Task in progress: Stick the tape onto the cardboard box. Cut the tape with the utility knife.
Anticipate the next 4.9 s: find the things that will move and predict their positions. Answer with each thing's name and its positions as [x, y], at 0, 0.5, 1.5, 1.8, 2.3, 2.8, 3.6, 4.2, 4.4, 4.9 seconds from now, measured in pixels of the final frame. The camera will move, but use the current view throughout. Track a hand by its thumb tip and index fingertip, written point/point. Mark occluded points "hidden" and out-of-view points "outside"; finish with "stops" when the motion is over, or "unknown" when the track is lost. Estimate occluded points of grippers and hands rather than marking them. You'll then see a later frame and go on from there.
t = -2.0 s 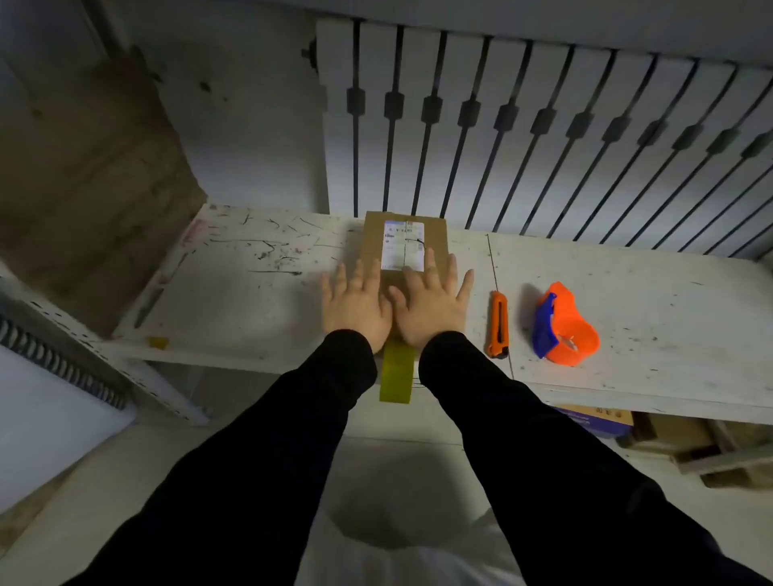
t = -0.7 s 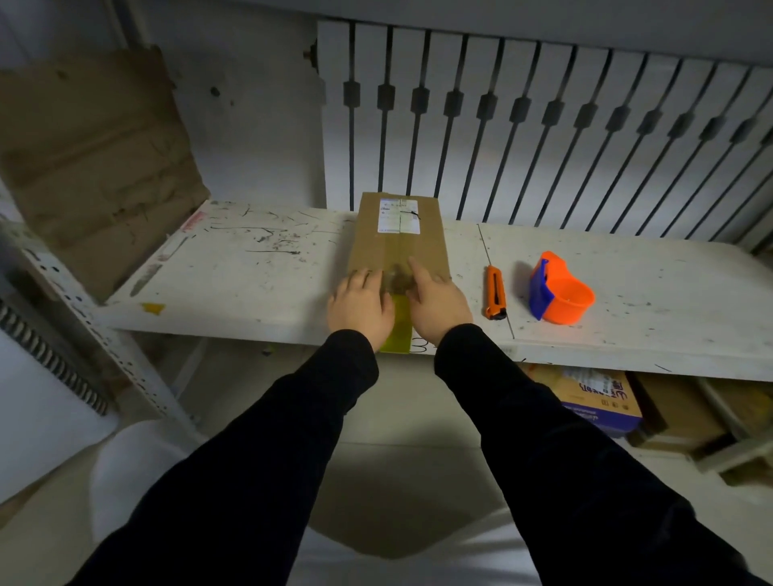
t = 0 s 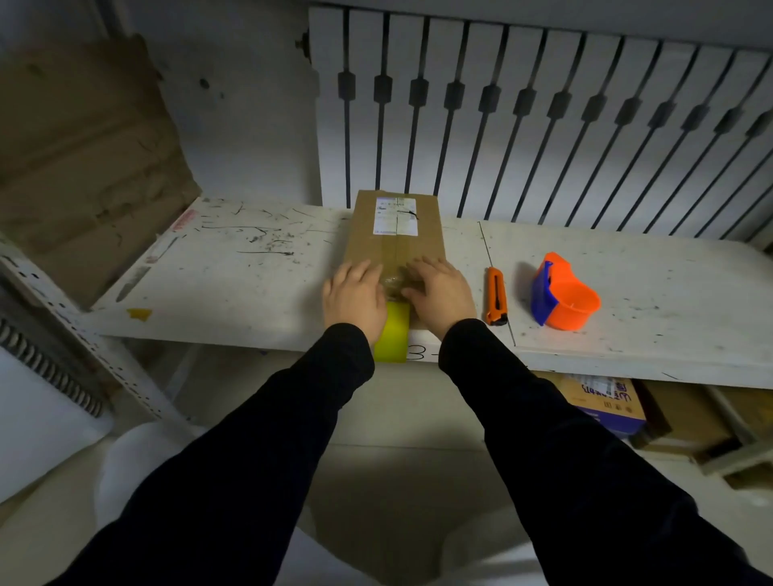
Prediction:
orange utility knife: [495, 296] [495, 296] [495, 296] [495, 295] [491, 293] [498, 267] [460, 248] [463, 247] [467, 255] [416, 247]
left hand: [376, 282]/[376, 259] [384, 272]/[383, 258] [482, 296]/[485, 278] [484, 337]/[481, 326] [471, 316]/[474, 303] [478, 282]/[486, 291] [456, 288]/[461, 276] [458, 296]/[461, 280] [460, 302]/[467, 284] [391, 301]/[395, 285]
right hand: [405, 287]/[408, 260] [400, 273]/[399, 254] [495, 297]/[490, 294] [505, 307]/[505, 302] [492, 303]/[504, 303] [479, 286]/[482, 291] [449, 261]/[447, 259] [457, 246]/[453, 252] [462, 247]/[458, 250] [402, 279]/[415, 264]

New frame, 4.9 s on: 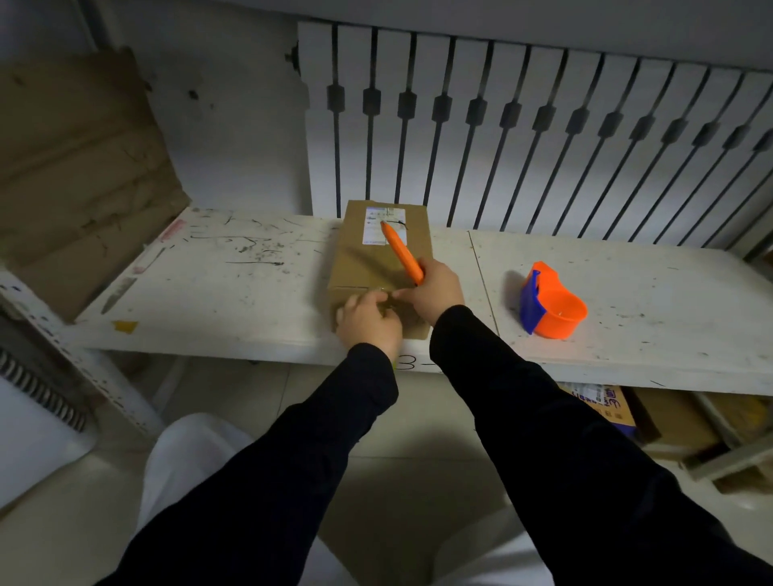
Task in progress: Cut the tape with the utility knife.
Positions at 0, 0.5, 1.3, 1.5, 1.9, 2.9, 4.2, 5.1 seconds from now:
yellow tape roll: [384, 338] [387, 343] [391, 345] [388, 352] [389, 359] [386, 354] [386, 354] [380, 361]
orange utility knife: [406, 257] [390, 268] [389, 270] [391, 269] [390, 268] [424, 312] [416, 308] [423, 305]
left hand: [381, 311]/[385, 296] [387, 312]/[377, 312] [383, 315]/[379, 316] [382, 316]/[379, 319] [388, 318]/[382, 322] [369, 319]/[374, 319] [369, 315]/[374, 313] [362, 327]/[366, 325]
right hand: [392, 289]/[405, 274] [378, 298]/[391, 283] [381, 298]/[389, 282] [380, 298]/[391, 281] [381, 300]/[391, 284] [425, 316]/[412, 300] [424, 307]/[416, 303] [429, 310]/[422, 302]

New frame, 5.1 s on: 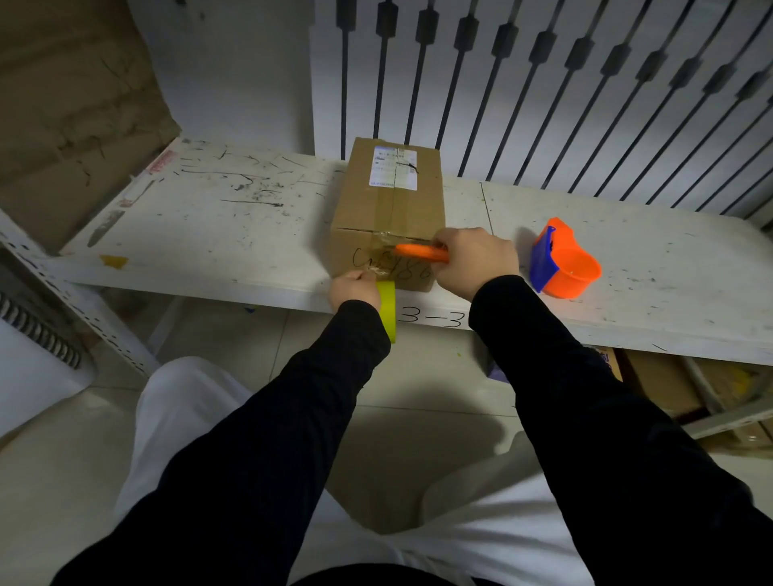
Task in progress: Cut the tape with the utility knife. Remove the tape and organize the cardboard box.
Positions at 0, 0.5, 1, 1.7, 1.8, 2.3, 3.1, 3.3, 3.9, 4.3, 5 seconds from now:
yellow tape roll: [384, 311] [382, 316] [380, 312] [390, 315] [409, 314] [488, 287] [481, 250] [481, 256] [476, 260] stops
orange utility knife: [435, 254] [418, 230] [415, 216] [410, 214] [426, 209] [519, 241] [512, 272] [510, 276] [509, 283] [515, 291] [515, 291]
left hand: [367, 274]/[371, 273] [368, 276]/[371, 277] [368, 272]/[371, 275] [382, 274]/[388, 275] [402, 273]/[408, 274] [493, 286]/[478, 255] [489, 269]/[499, 257] [484, 277]/[496, 264] [490, 277]/[495, 233] [473, 234]/[474, 213] [372, 225]/[372, 214]
right hand: [441, 258]/[433, 250] [401, 246]/[414, 238] [396, 239]/[418, 219] [382, 230]/[413, 214] [398, 218]/[432, 207] [526, 229]/[534, 240] [510, 276]/[510, 279] [514, 274]/[511, 278] [524, 272]/[517, 267] [492, 237]/[483, 222] [382, 227]/[384, 218]

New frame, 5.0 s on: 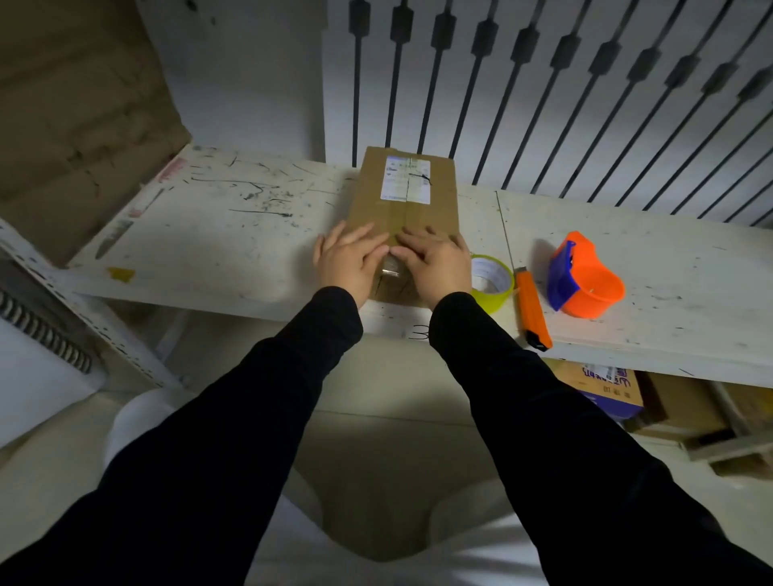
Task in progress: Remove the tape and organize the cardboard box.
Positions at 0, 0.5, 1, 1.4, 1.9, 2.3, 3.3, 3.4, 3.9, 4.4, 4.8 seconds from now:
left hand: [383, 243]/[383, 229] [391, 245]/[382, 231] [391, 261]/[382, 236] [388, 267]/[381, 237] [385, 250]/[386, 233] [391, 249]/[395, 233] [388, 253]/[391, 238] [383, 253]/[390, 237] [385, 257]/[396, 221] [430, 247]/[423, 220] [487, 268]/[498, 243]
right hand: [394, 245]/[395, 234] [393, 253]/[398, 232] [398, 281]/[404, 226] [402, 269]/[402, 226] [406, 256]/[401, 228] [401, 246]/[397, 227] [419, 261]/[409, 234] [423, 261]/[409, 233] [430, 270]/[421, 216] [449, 247]/[443, 235] [504, 254]/[493, 242]

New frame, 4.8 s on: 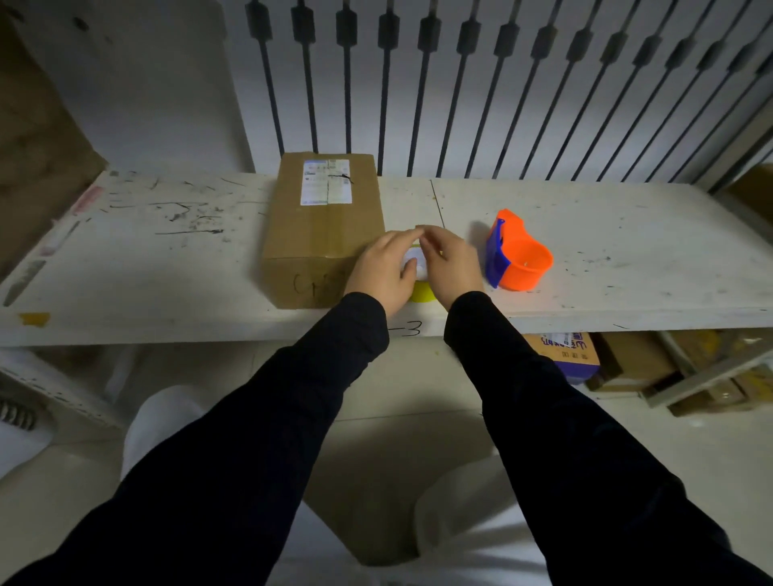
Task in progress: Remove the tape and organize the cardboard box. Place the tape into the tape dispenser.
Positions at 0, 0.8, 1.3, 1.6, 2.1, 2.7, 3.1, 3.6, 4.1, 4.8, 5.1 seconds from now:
yellow tape roll: [418, 273] [423, 261] [420, 253] [442, 232] [419, 223] [392, 236] [370, 234] [364, 242] [348, 259] [356, 266] [358, 260]
left hand: [410, 257]/[418, 230] [428, 284]/[432, 272] [423, 270]/[429, 254] [441, 244]/[440, 223] [418, 198]/[412, 225] [391, 206]/[400, 194] [370, 204]/[376, 199] [367, 219]/[363, 196] [351, 227]/[360, 211] [381, 236]/[379, 216] [381, 246]/[372, 213]
right hand: [425, 241]/[415, 230] [454, 270]/[450, 265] [459, 262]/[449, 260] [463, 231]/[457, 232] [429, 205]/[426, 209] [399, 192]/[398, 206] [380, 199]/[374, 199] [378, 198]/[373, 203] [357, 212]/[361, 216] [379, 200]/[374, 205] [373, 187]/[372, 194]

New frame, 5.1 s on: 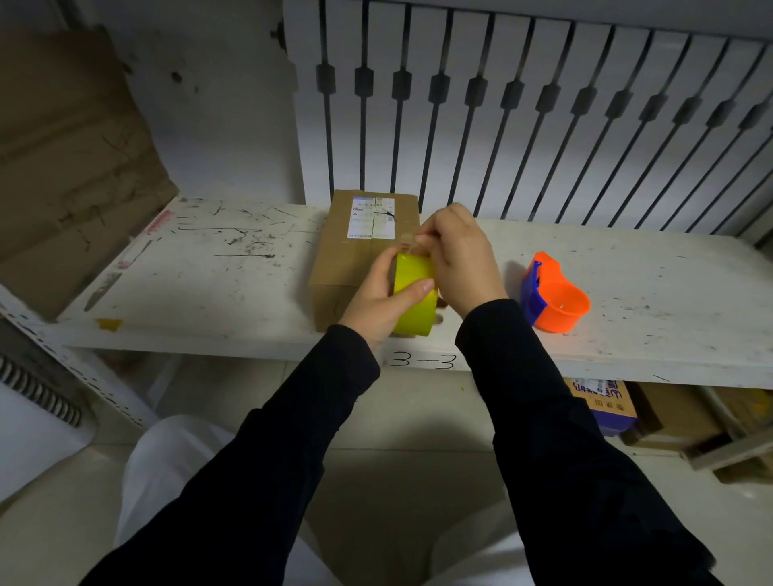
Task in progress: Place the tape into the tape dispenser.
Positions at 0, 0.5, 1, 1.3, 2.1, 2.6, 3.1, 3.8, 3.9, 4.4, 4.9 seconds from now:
yellow tape roll: [413, 295] [410, 316] [418, 325] [421, 313] [409, 311] [414, 311] [417, 316] [411, 315] [411, 315] [413, 312] [421, 311]
left hand: [430, 283]/[422, 252] [423, 283]/[417, 276] [435, 280]/[427, 281] [422, 262]/[418, 263] [413, 222]/[411, 213] [418, 237]/[417, 220] [415, 240]/[414, 224] [409, 235]/[411, 230] [410, 236]/[411, 232] [413, 234]/[416, 238] [411, 219]/[420, 223]
right hand: [426, 229]/[424, 235] [426, 224]/[423, 232] [421, 223]/[416, 228] [425, 216]/[418, 220] [428, 239]/[426, 225] [426, 230]/[422, 220] [416, 243]/[418, 225] [414, 237]/[411, 242] [416, 237]/[414, 243] [416, 234]/[425, 246] [430, 228]/[424, 231]

